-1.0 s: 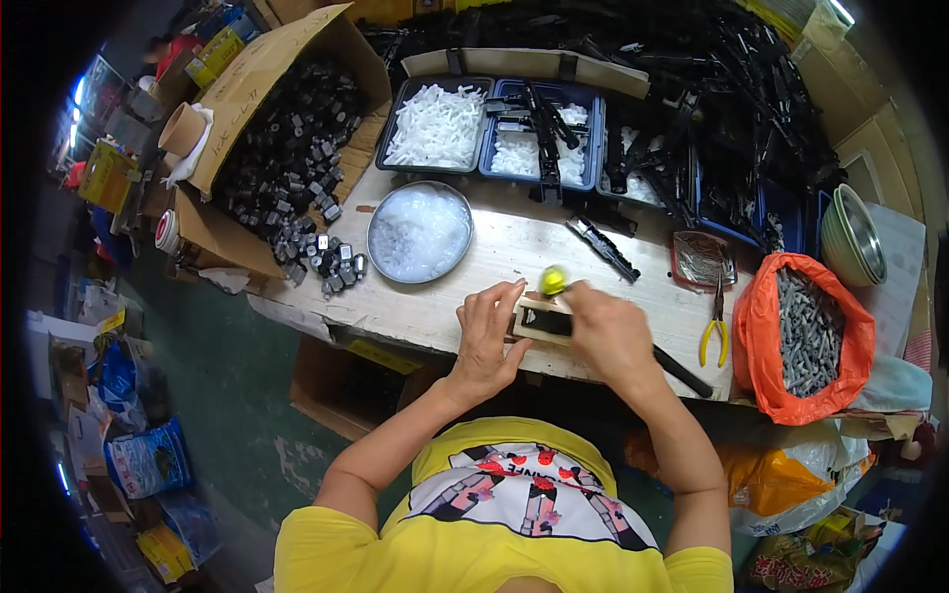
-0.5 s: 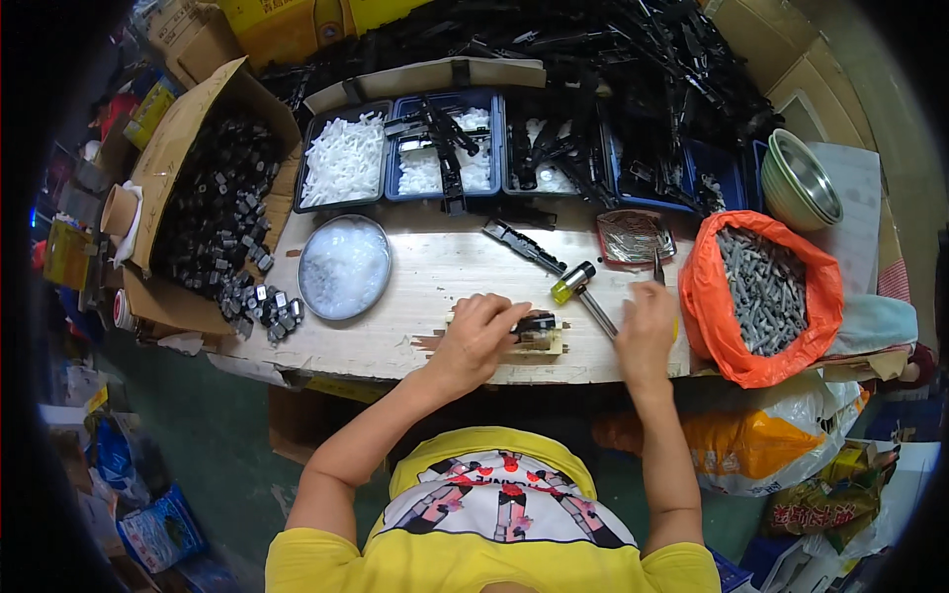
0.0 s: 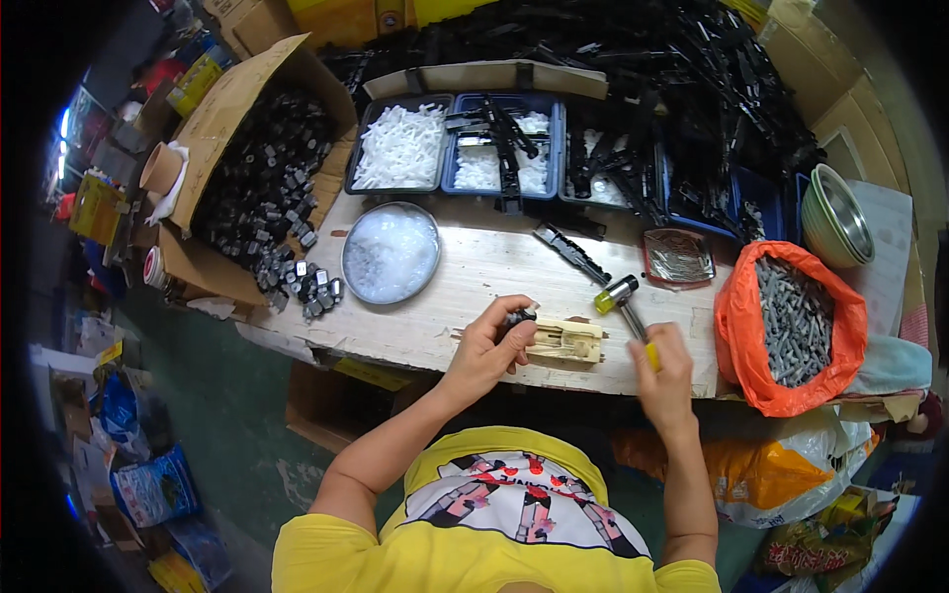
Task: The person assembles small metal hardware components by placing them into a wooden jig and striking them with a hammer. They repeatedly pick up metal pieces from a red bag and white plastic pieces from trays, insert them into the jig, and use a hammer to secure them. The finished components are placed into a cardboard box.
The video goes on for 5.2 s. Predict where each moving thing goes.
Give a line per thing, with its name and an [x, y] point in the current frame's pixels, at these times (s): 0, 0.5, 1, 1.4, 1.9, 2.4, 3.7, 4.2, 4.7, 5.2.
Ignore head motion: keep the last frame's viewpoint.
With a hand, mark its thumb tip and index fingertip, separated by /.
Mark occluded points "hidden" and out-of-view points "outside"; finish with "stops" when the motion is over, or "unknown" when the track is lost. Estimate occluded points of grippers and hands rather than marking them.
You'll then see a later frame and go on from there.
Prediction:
yellow-handled pliers: [648, 350] [547, 358] [569, 339] [703, 300] [697, 307] stops
black assembly with metal cap: [516, 320] [502, 343] [407, 386] hidden hidden hidden hidden hidden hidden hidden
long black plastic housing: [509, 178] [509, 178] [509, 178] [509, 178] [510, 175] [639, 108] [535, 332] [539, 335] [555, 338] [555, 338]
small gray metal cap: hidden hidden hidden hidden hidden [338, 301] [517, 329] [512, 332] stops
left hand: [528, 328]/[533, 306] [517, 346]/[515, 326] [424, 388]/[421, 377] [331, 307]/[315, 300] [332, 308]/[317, 299] [343, 308]/[333, 294] [511, 338]/[519, 319] [507, 331]/[504, 322] [505, 187]/[498, 177] [498, 180]/[496, 178]
right hand: [630, 349]/[643, 345] [551, 385]/[567, 374] [579, 354]/[588, 347] [690, 321]/[710, 319] [551, 204]/[508, 186] [665, 89]/[646, 86] [547, 341]/[553, 314] [571, 326]/[574, 305] [670, 264]/[669, 257] [674, 265]/[671, 258]

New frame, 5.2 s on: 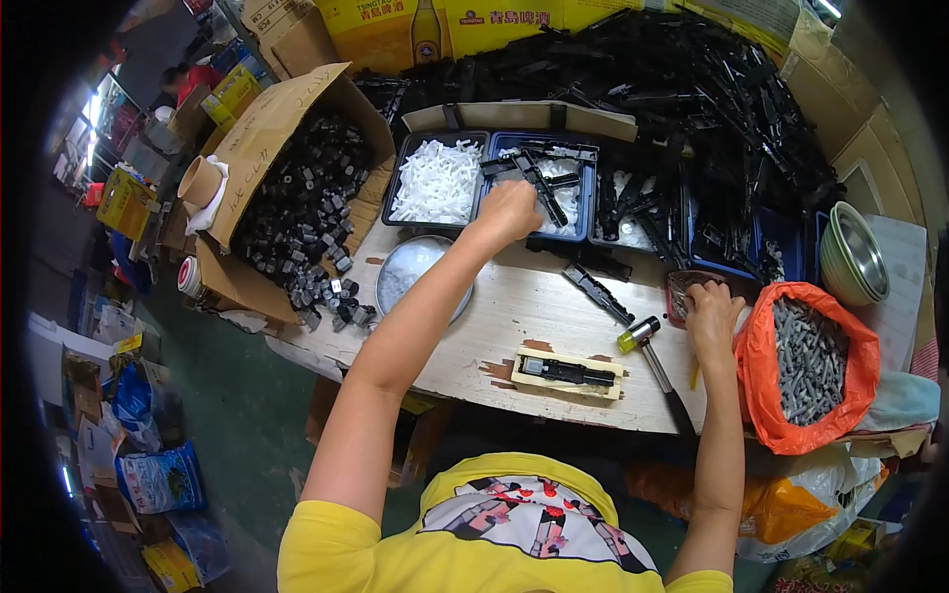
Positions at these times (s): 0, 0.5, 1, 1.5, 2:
small white plastic piece: hidden [515, 195] [575, 340] [575, 349] [561, 351]
thin metal pin: hidden hidden [591, 339] [582, 349] [566, 353]
left hand: [528, 218]/[525, 216] [513, 196]/[521, 193] [567, 344]/[575, 330] [569, 353]/[578, 335] [554, 358]/[562, 340]
right hand: [693, 304]/[691, 297] [699, 307]/[696, 301] [617, 345]/[607, 340] [600, 353]/[590, 348] [571, 356]/[573, 351]

